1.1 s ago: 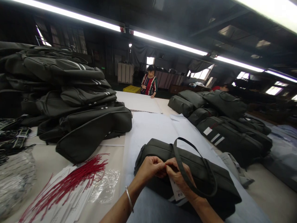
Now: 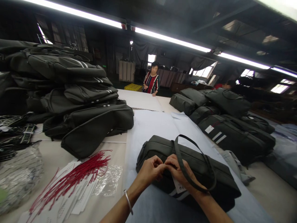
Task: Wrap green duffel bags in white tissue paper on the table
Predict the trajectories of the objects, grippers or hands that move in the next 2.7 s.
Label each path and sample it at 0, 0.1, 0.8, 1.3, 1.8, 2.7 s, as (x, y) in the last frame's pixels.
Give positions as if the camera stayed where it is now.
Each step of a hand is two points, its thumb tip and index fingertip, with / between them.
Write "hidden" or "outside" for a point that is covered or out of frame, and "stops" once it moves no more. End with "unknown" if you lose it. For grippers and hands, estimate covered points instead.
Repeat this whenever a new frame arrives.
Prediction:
green duffel bag with white stripes: (187, 172) (187, 172) (187, 174) (187, 175) (185, 173) (181, 172)
white hang tag with red string: (179, 184) (179, 184) (176, 178) (173, 175) (162, 191) (173, 164)
left hand: (166, 163)/(162, 167) (165, 164)/(162, 169) (159, 167)/(158, 173) (162, 167)/(160, 169) (158, 160)/(160, 166) unknown
right hand: (166, 165)/(166, 168) (167, 165)/(166, 169) (180, 163)/(183, 169) (175, 172)/(177, 162) (167, 184)/(171, 185) (243, 181)/(228, 175)

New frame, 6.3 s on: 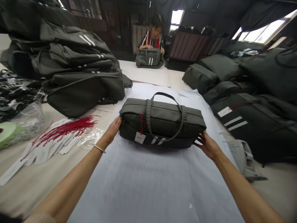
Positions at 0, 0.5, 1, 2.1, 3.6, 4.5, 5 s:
green duffel bag with white stripes: (161, 124) (168, 128) (168, 128) (160, 122) (149, 141) (149, 148) (152, 151)
left hand: (121, 117)/(124, 114) (107, 122)/(107, 119) (109, 140)/(109, 131) (121, 107)/(128, 108) (108, 123)/(115, 120) (106, 130)/(113, 127) (107, 131)/(114, 127)
right hand: (202, 130)/(197, 130) (210, 132)/(201, 131) unknown

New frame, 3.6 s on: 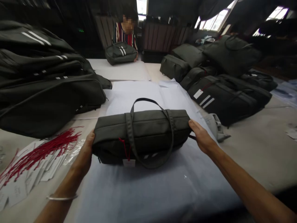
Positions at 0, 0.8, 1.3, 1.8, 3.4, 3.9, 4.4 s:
green duffel bag with white stripes: (141, 138) (142, 143) (146, 143) (151, 146) hidden hidden (144, 155)
white tissue paper sheet: (146, 170) (146, 170) (146, 170) (146, 170) (146, 170) (149, 98) (153, 97)
left hand: (94, 132)/(101, 127) (94, 140)/(101, 134) (96, 141)/(102, 134) (97, 142)/(91, 132) unknown
right hand: (190, 121)/(186, 119) (192, 130)/(189, 126) (196, 129)/(193, 126) (197, 133)/(196, 128) (151, 97)/(149, 96) (152, 93)/(151, 92) (158, 90)/(158, 91)

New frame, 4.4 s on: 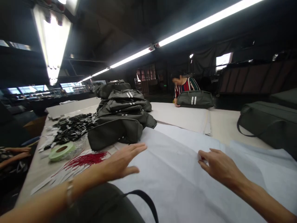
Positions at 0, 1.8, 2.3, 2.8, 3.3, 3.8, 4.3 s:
white tissue paper sheet: (179, 173) outside outside outside outside outside hidden
left hand: (135, 172)/(145, 150) (73, 159)/(86, 159) (52, 179)/(63, 176) unknown
right hand: (201, 161)/(202, 164) outside outside unknown

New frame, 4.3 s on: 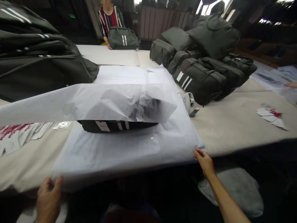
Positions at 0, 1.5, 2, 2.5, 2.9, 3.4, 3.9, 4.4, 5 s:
white tissue paper sheet: (128, 139) (120, 166) (103, 164) (113, 133) (122, 123) (127, 110) (120, 105) (111, 104) (104, 105)
left hand: (61, 177)/(49, 172) outside/(28, 213) outside (48, 110)/(58, 90) (126, 115)/(136, 108) (137, 126)/(141, 120) unknown
right hand: (194, 150)/(194, 150) (164, 184)/(160, 181) unknown

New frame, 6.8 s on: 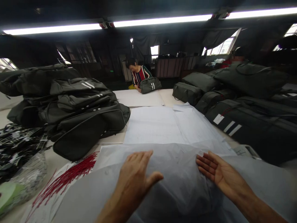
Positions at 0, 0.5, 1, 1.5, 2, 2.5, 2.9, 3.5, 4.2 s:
white tissue paper sheet: (167, 183) (180, 178) (180, 172) (183, 163) (182, 164) (188, 170) (185, 175) (184, 171) (175, 168)
left hand: (158, 171)/(150, 152) (163, 157)/(161, 159) (162, 157)/(161, 158) (162, 157)/(160, 158) (171, 159)/(173, 152) (213, 191)/(209, 161) (213, 193)/(209, 161) (216, 197)/(209, 159) (191, 154)/(188, 141)
right hand: (204, 155)/(203, 155) (231, 170)/(234, 161) (202, 153)/(202, 151) (208, 156)/(200, 149) (199, 150)/(203, 150) (228, 141)/(219, 132) (249, 175)/(243, 178) (229, 161)/(222, 154) (198, 157)/(194, 146)

